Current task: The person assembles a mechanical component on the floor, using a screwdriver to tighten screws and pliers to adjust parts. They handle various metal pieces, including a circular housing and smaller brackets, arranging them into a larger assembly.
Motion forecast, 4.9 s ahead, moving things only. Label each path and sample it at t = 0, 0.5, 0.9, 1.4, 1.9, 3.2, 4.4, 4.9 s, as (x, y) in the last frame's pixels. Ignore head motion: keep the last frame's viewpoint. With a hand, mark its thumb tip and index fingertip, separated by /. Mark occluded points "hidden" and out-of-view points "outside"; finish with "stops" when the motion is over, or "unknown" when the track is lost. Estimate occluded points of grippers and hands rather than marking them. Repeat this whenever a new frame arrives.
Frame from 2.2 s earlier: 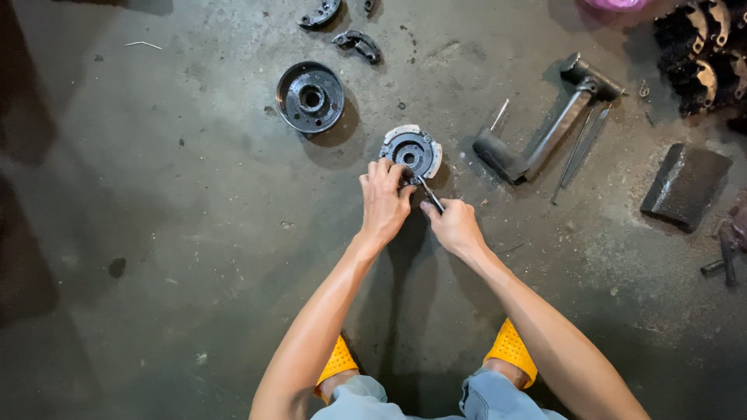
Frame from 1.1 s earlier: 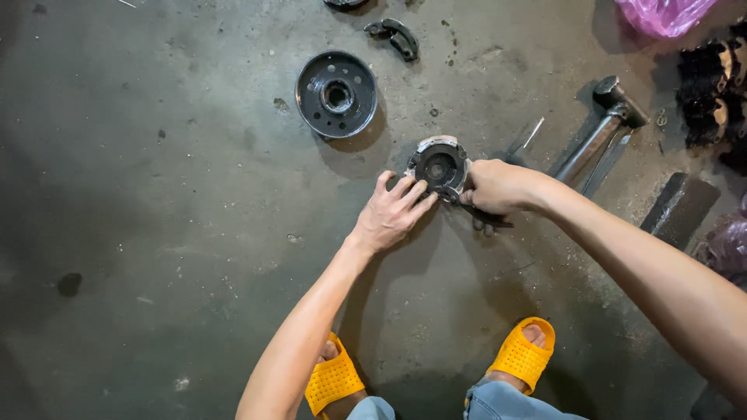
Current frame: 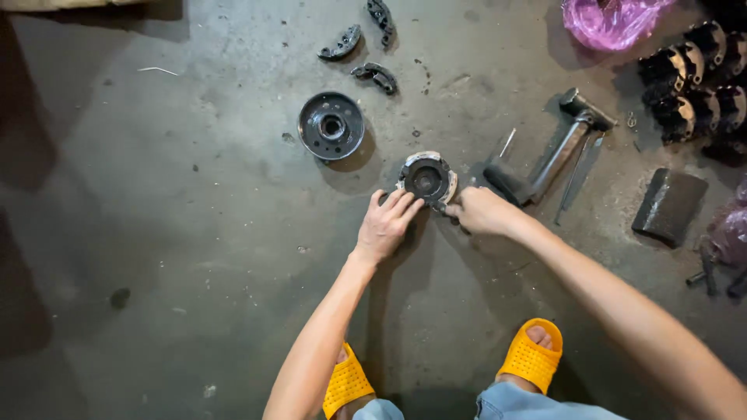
round clutch plate with pale shoes: (427, 180) (450, 215) (450, 215) (450, 215) (450, 215) (450, 215) (520, 202) (479, 198)
pliers: (460, 215) (455, 201) (480, 234) (465, 216) (419, 187) (449, 191) (458, 213) (451, 209)
left hand: (410, 212)/(422, 201) (394, 180)/(392, 165) (397, 169)/(384, 166) (395, 171)/(389, 166) (390, 176)/(387, 170) (365, 184)/(363, 180) (433, 211)/(427, 145) (410, 197)/(394, 159)
right hand: (447, 207)/(456, 213) (453, 211)/(456, 210) (467, 235)/(467, 246) (455, 226)/(457, 241) (417, 193)/(429, 217) (450, 190)/(454, 215) (457, 225)/(466, 239) (447, 221)/(460, 238)

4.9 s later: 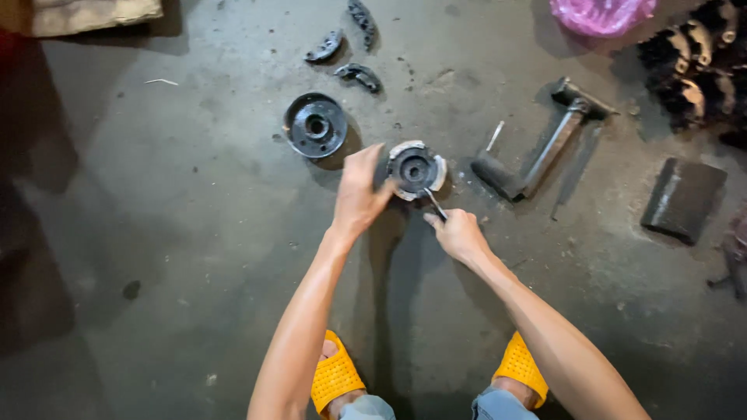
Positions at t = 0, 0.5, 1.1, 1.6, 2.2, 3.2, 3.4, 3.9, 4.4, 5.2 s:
round clutch plate with pale shoes: (414, 170) (394, 174) (389, 174) (390, 174) (398, 175) (390, 166) (381, 168) (389, 166) (389, 164) (404, 164)
pliers: (437, 207) (433, 202) (421, 202) (422, 202) (428, 203) (424, 198) stops
left hand: (393, 187)/(379, 146) (355, 182)/(345, 177) (365, 190)/(362, 185) (378, 200)/(375, 182) (370, 190)/(369, 187) (385, 205)/(386, 207) (402, 267)/(402, 278) (411, 265)/(403, 257) (396, 190)/(396, 185) (404, 182)/(398, 178)
right hand: (432, 218)/(442, 237) (429, 213)/(440, 235) (418, 213)/(428, 234) (418, 213)/(428, 234) (422, 215)/(432, 234) (418, 211)/(427, 228) (416, 214)/(426, 226) (419, 215)/(429, 230) stops

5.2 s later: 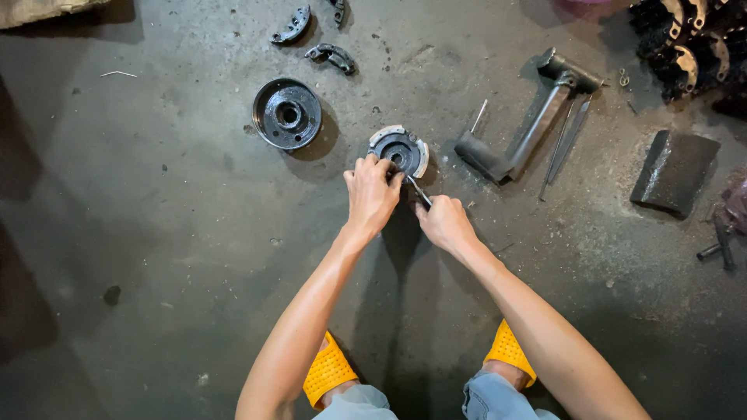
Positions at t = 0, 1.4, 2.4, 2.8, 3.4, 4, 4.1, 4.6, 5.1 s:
round clutch plate with pale shoes: (398, 155) (370, 140) (355, 130) (347, 124) (358, 133) (370, 151) stops
pliers: (420, 192) (436, 202) (435, 191) (431, 191) (421, 171) (424, 197) (441, 202) (424, 192) (406, 171)
left hand: (401, 176)/(395, 173) (386, 183)/(394, 177) (382, 175)/(393, 172) (379, 173)/(387, 169) (368, 181)/(374, 168) (365, 126)/(359, 119) (368, 127)/(358, 119) (370, 129)/(358, 121) (361, 134)/(359, 128)
right hand: (421, 208)/(427, 219) (424, 184)/(434, 205) (416, 182)/(436, 199) (412, 185)/(434, 199) (419, 179)/(431, 188) (415, 202)/(421, 202) (419, 203)/(426, 205) (414, 204)/(418, 212) (407, 180)/(413, 200)

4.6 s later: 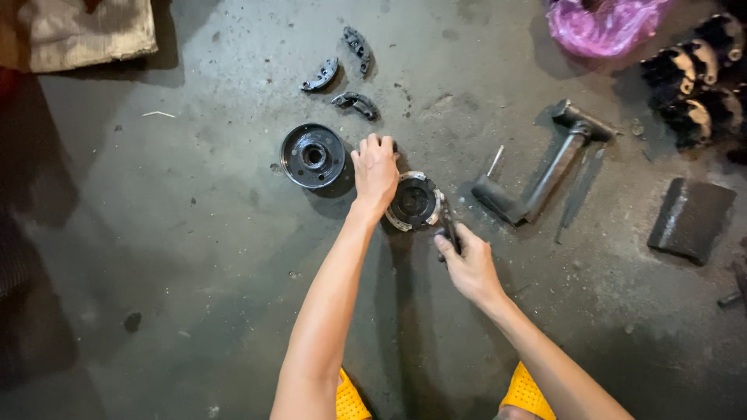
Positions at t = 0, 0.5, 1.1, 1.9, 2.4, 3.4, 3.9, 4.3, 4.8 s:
round clutch plate with pale shoes: (412, 201) (412, 201) (412, 201) (412, 201) (444, 188) (442, 191) (437, 179) (427, 184) (428, 184)
pliers: (451, 229) (436, 206) (419, 206) (443, 210) (480, 230) (438, 219) (449, 210) (441, 214) (434, 213)
left hand: (398, 156)/(388, 149) (394, 165)/(393, 159) (404, 195)/(403, 193) (381, 207)/(381, 200) (434, 217)/(432, 156) (422, 214)/(420, 142) (352, 198)/(345, 193) (369, 196)/(360, 192) (363, 193)/(359, 192)
right hand: (439, 239)/(443, 247) (436, 216)/(439, 236) (414, 214)/(430, 236) (442, 216)/(441, 236) (471, 240)/(471, 261) (434, 234)/(441, 246) (444, 223)/(452, 240) (439, 225)/(447, 244) (430, 226)/(437, 243)

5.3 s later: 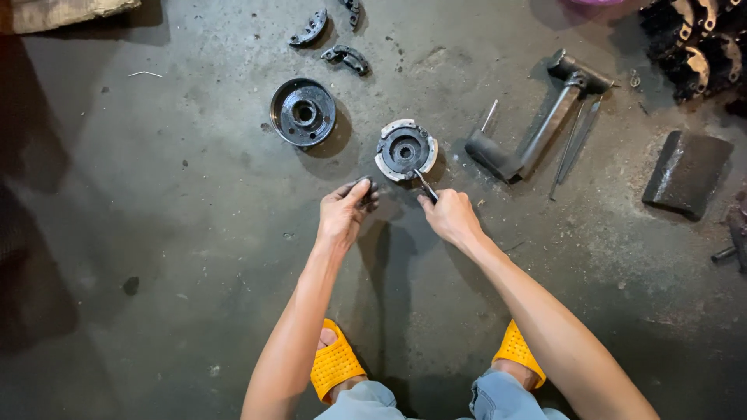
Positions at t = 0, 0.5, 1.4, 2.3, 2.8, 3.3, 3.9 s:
round clutch plate with pale shoes: (406, 150) (412, 146) (405, 160) (403, 161) (399, 156) (414, 163) (418, 170)
pliers: (427, 188) (433, 185) (427, 195) (423, 202) (416, 195) (441, 215) (440, 217)
left hand: (364, 183)/(364, 181) (369, 182)/(367, 183) (412, 245)/(416, 252) (402, 181)/(397, 180) (400, 194)/(395, 174) (404, 194)/(407, 188) (407, 200)/(415, 197)
right hand: (425, 200)/(434, 216) (429, 198)/(437, 213) (422, 209)/(431, 224) (423, 216)/(428, 224) (418, 212)/(426, 220) (440, 203)/(448, 220) (429, 210)/(448, 215)

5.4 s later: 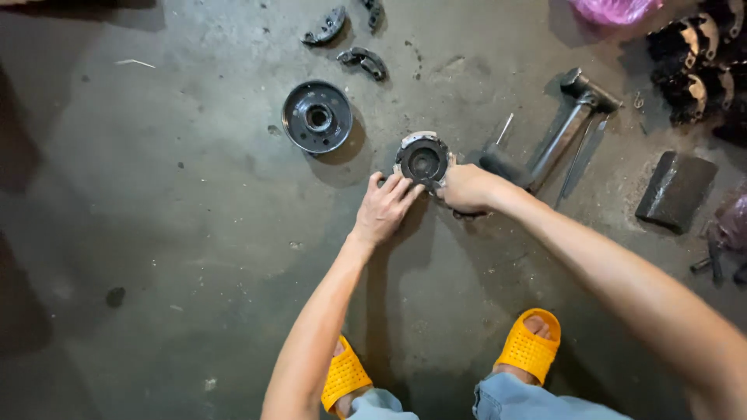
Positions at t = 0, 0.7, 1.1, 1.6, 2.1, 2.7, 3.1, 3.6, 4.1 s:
round clutch plate with pale shoes: (424, 161) (427, 135) (412, 136) (337, 96) (283, 128) stops
pliers: (460, 207) (493, 152) (521, 133) (583, 124) stops
curved dark clutch shoe: (364, 61) (364, 61) (364, 61) (364, 61) (365, 61) (320, 102) (393, 111) (391, 134) (398, 165)
thin metal screwdriver: (575, 161) (575, 161) (575, 161) (575, 161) (551, 120) (527, 81) (551, 54) (424, 123) (482, 139)
left hand: (413, 191)/(423, 184) (423, 181)/(390, 140) (424, 175)/(384, 126) (352, 119)/(291, 80) (332, 83)/(331, 77) (303, 129)/(292, 115) (370, 131)/(365, 119) (383, 142)/(376, 126) (403, 183)/(397, 160)
right hand: (437, 193)/(459, 190) (463, 190)/(469, 191) (488, 197)/(498, 172) (488, 205)/(491, 184) (474, 219)/(471, 206) (487, 120)/(495, 124) (522, 93)/(524, 83) (428, 138)/(419, 132) (408, 181)/(436, 160)

